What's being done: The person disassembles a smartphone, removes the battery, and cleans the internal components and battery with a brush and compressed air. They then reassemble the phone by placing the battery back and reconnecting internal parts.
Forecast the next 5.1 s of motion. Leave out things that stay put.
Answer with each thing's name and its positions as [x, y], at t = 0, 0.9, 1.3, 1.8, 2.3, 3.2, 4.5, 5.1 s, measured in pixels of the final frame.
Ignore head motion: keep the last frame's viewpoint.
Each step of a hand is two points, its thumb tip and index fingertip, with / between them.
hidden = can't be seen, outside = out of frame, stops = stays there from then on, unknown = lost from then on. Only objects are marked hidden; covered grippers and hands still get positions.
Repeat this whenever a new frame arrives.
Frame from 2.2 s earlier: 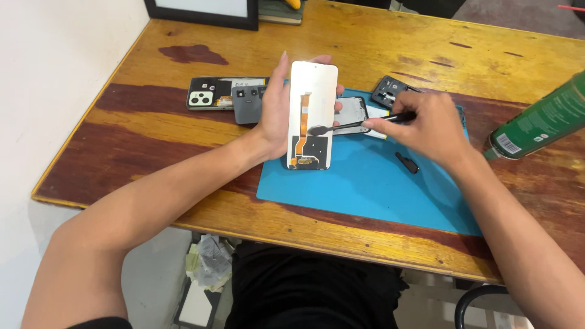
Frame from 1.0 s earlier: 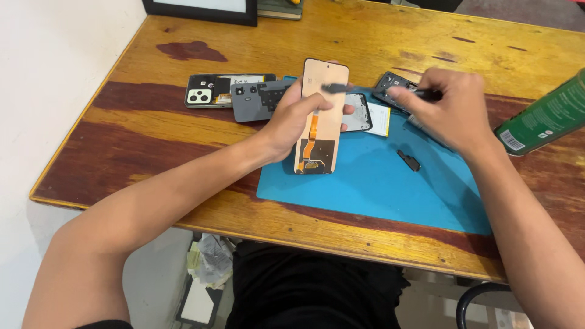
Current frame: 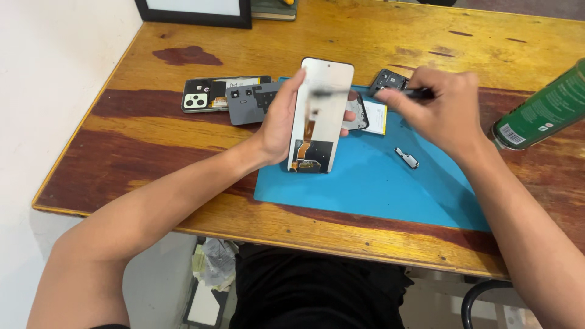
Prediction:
phone display panel with orange flex cable: [320, 116] [292, 99] [286, 102] [361, 95] [354, 69] stops
black cleaning brush: [372, 93] [397, 93] [233, 101] [366, 66] [395, 86] [375, 81] stops
phone chassis with circuit board: [354, 113] [354, 113] [354, 113] [312, 118] [321, 143] [331, 91] [352, 106] [355, 109]
silver precision screwdriver: hidden hidden [432, 139] [432, 139] [432, 139] [416, 128] [354, 150] [452, 148]
left hand: [301, 69]/[349, 79] [264, 45]/[323, 60] [312, 71]/[299, 31] [302, 154]/[300, 91] [304, 165]/[314, 119] [312, 79]/[337, 103] [312, 84]/[363, 116] [339, 117]/[348, 108]
right hand: [380, 95]/[408, 99] [391, 85]/[422, 90] [343, 149]/[365, 101] [390, 119]/[418, 90] [422, 87]/[438, 95] [416, 131]/[427, 128] [329, 160]/[354, 125] [450, 114]/[420, 103]

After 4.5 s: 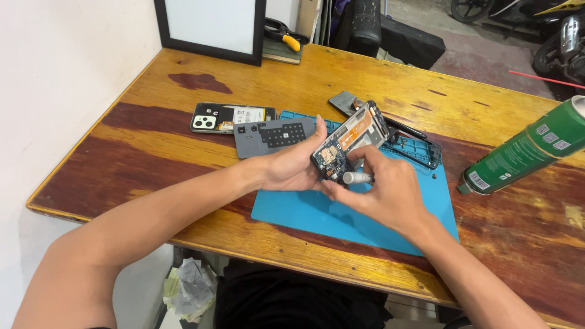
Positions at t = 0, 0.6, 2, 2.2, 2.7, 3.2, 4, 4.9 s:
phone chassis with circuit board: [350, 142] [353, 144] [335, 184] [333, 186] [332, 191] [328, 196] [329, 200] [330, 202]
silver precision screwdriver: [356, 176] [437, 176] [405, 151] [404, 151] [401, 148] [413, 143] [372, 166] [361, 177]
left hand: [318, 120]/[358, 151] [339, 150]/[345, 143] [339, 150]/[348, 142] [339, 151]/[351, 144] [340, 149]/[354, 144] [339, 161]/[352, 150] [342, 162]/[348, 153] [339, 166]/[345, 156]
right hand: [328, 186]/[351, 158] [433, 154]/[408, 144] [383, 137]/[370, 135] [382, 138]/[371, 137] [384, 139]/[372, 137] [402, 126]/[382, 135] [352, 153]/[353, 146] [351, 163]/[350, 153]

